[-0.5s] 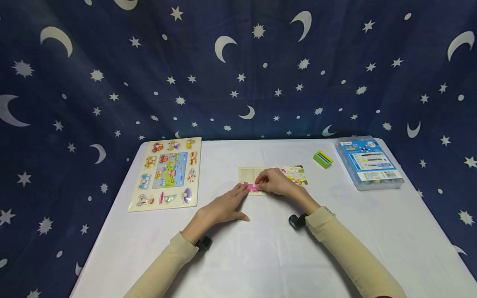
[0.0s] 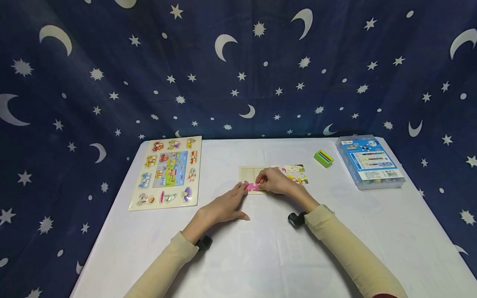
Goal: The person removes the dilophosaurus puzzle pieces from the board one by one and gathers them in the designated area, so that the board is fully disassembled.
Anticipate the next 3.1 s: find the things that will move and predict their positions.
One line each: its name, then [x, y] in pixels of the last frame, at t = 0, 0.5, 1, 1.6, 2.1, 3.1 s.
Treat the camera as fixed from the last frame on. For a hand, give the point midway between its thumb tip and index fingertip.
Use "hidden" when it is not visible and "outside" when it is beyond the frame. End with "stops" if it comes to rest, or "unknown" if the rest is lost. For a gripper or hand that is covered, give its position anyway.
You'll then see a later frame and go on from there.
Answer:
pink jigsaw puzzle piece: [253, 187] [257, 184] [277, 181] [293, 191] [292, 192] hidden
left hand: [251, 204] [250, 204] [250, 203] [250, 203] [248, 203] [242, 193]
right hand: [259, 187] [264, 183] [284, 181] [298, 188] [297, 188] [255, 183]

